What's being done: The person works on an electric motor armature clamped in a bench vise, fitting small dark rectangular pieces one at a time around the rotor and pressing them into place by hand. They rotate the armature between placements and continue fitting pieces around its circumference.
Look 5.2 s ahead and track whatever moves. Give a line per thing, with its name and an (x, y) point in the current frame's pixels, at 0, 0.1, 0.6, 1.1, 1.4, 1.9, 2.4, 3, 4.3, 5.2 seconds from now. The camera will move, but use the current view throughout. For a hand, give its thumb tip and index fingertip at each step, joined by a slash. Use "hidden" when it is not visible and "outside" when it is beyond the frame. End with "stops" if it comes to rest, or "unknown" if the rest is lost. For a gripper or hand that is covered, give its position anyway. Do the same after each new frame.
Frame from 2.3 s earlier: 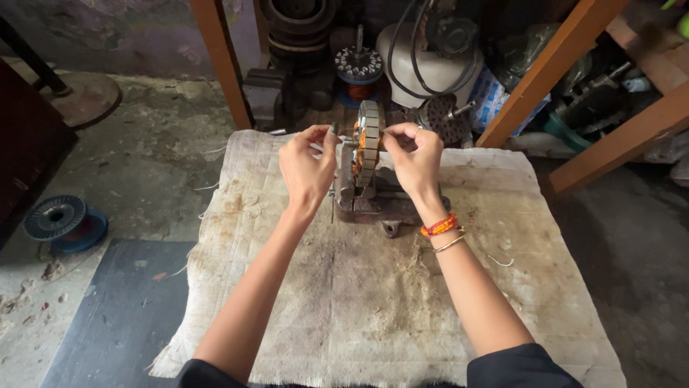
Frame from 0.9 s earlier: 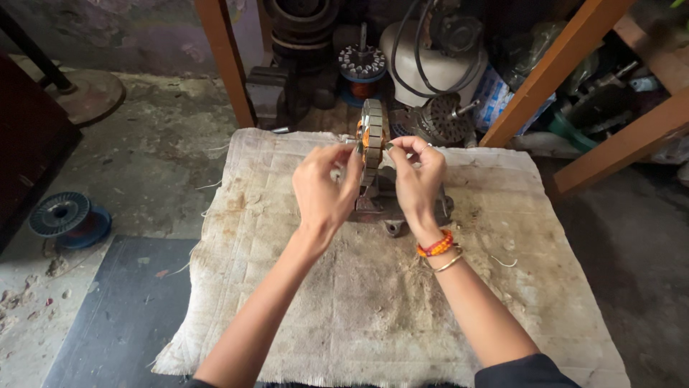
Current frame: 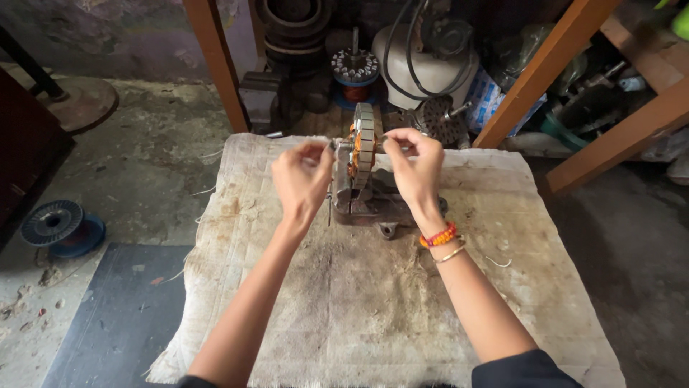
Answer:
left hand: (324, 149)/(329, 147) (318, 159)/(321, 157) (328, 178)/(326, 174) (335, 160)/(334, 153) (335, 153)/(333, 146) (333, 129)/(330, 125) (321, 143)/(321, 141) (312, 199)/(310, 197) (323, 211)/(321, 206) (326, 212)/(324, 208)
right hand: (387, 140)/(384, 135) (390, 143)/(387, 139) (379, 151)/(372, 135) (383, 146)/(380, 145) (384, 151)/(383, 147) (390, 146)/(387, 141) (395, 153)/(383, 145) (393, 142)/(383, 131) (386, 136)/(381, 128) (380, 155)/(382, 139)

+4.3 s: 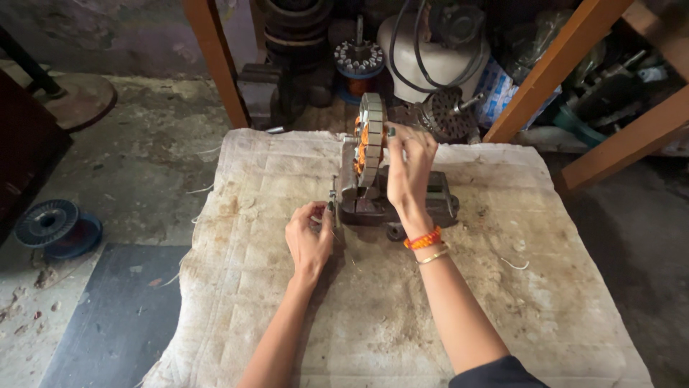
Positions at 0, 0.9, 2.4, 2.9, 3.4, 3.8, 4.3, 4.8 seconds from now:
left hand: (327, 210)/(324, 205) (330, 210)/(327, 206) (330, 213)/(328, 208) (330, 213)/(327, 207) (329, 212)/(326, 208) (291, 219)/(297, 197) (368, 130)/(368, 116) (369, 143)/(365, 125)
right hand: (393, 130)/(387, 122) (387, 151)/(388, 134) (371, 151)/(392, 129) (370, 152)/(394, 128) (388, 151)/(396, 127) (400, 136)/(402, 157) (388, 138)/(386, 141) (397, 130)/(393, 117)

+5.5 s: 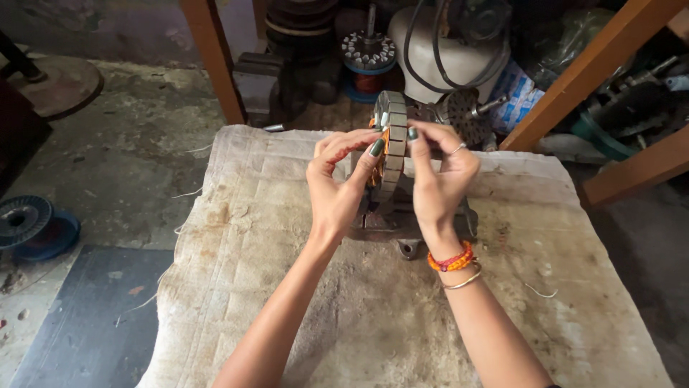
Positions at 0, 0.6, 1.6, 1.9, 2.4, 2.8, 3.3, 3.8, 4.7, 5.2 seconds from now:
left hand: (376, 152)/(375, 138) (372, 157)/(366, 149) (353, 187)/(354, 156) (334, 201)/(343, 179) (327, 179)/(344, 171) (358, 122)/(360, 118) (351, 116)/(352, 109) (355, 115)/(356, 110) (335, 139)/(338, 130) (316, 168)/(318, 161)
right hand: (415, 135)/(413, 125) (453, 115)/(441, 113) (381, 164)/(360, 142) (356, 180)/(354, 169) (404, 146)/(398, 139) (418, 119)/(411, 119) (412, 115)/(405, 113) (414, 114)/(408, 111) (401, 125)/(395, 117) (411, 121)/(407, 108)

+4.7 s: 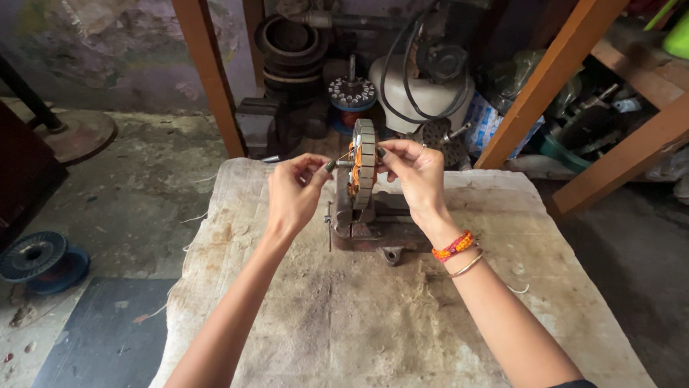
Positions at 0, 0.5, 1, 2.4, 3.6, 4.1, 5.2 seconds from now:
left hand: (326, 167)/(329, 159) (310, 195)/(312, 189) (307, 235)/(310, 224) (346, 144)/(348, 147) (363, 129)/(363, 125) (345, 135)/(347, 134) (327, 184)/(329, 183)
right hand: (384, 152)/(379, 146) (392, 148)/(387, 137) (376, 186)/(362, 173) (385, 152)/(377, 145) (388, 146)/(385, 141) (386, 147)/(385, 141) (390, 155)/(383, 143)

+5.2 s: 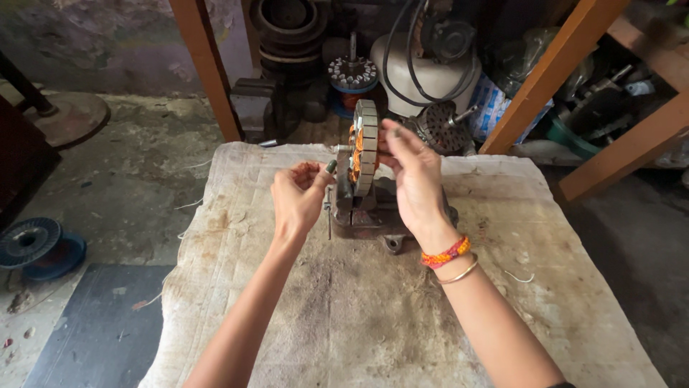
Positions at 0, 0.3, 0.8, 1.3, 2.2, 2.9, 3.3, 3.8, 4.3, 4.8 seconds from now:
left hand: (327, 169)/(329, 169) (329, 170)/(325, 160) (377, 182)/(359, 126) (381, 180)/(354, 124) (354, 162)/(341, 121) (350, 142)/(348, 136) (355, 190)/(342, 165) (330, 202)/(340, 195) (323, 198)/(332, 193) (325, 184)/(332, 183)
right hand: (392, 139)/(385, 126) (389, 162)/(385, 127) (382, 171)/(385, 127) (393, 164)/(386, 120) (407, 147)/(399, 119) (391, 145)/(385, 139) (408, 157)/(401, 140) (367, 187)/(350, 163) (357, 185)/(353, 176) (355, 194)/(347, 182)

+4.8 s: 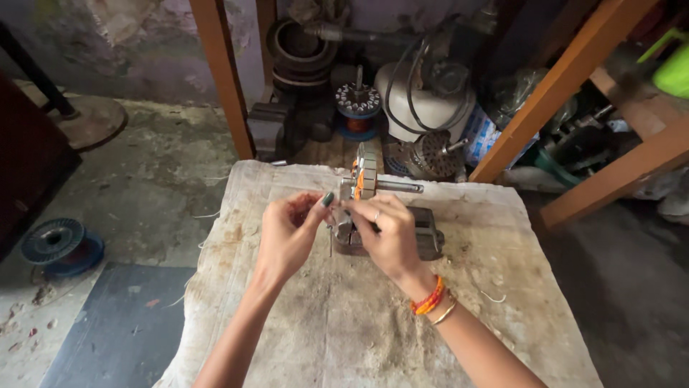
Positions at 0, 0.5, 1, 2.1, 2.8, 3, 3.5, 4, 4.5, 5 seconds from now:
left hand: (328, 203)/(334, 201) (328, 237)/(335, 238) (337, 237)/(343, 236) (350, 172)/(353, 163) (332, 195)/(334, 191) (328, 209)/(330, 206) (322, 252)/(326, 248) (325, 253)/(329, 249) (325, 254)/(329, 249) (314, 280)/(317, 275)
right hand: (354, 212)/(348, 202) (358, 211)/(355, 202) (374, 207)/(372, 200) (389, 179)/(388, 171) (386, 187)/(380, 175) (394, 177)/(390, 164) (383, 176)/(379, 171) (381, 172)/(378, 179) (401, 173)/(385, 168) (348, 233)/(340, 224)

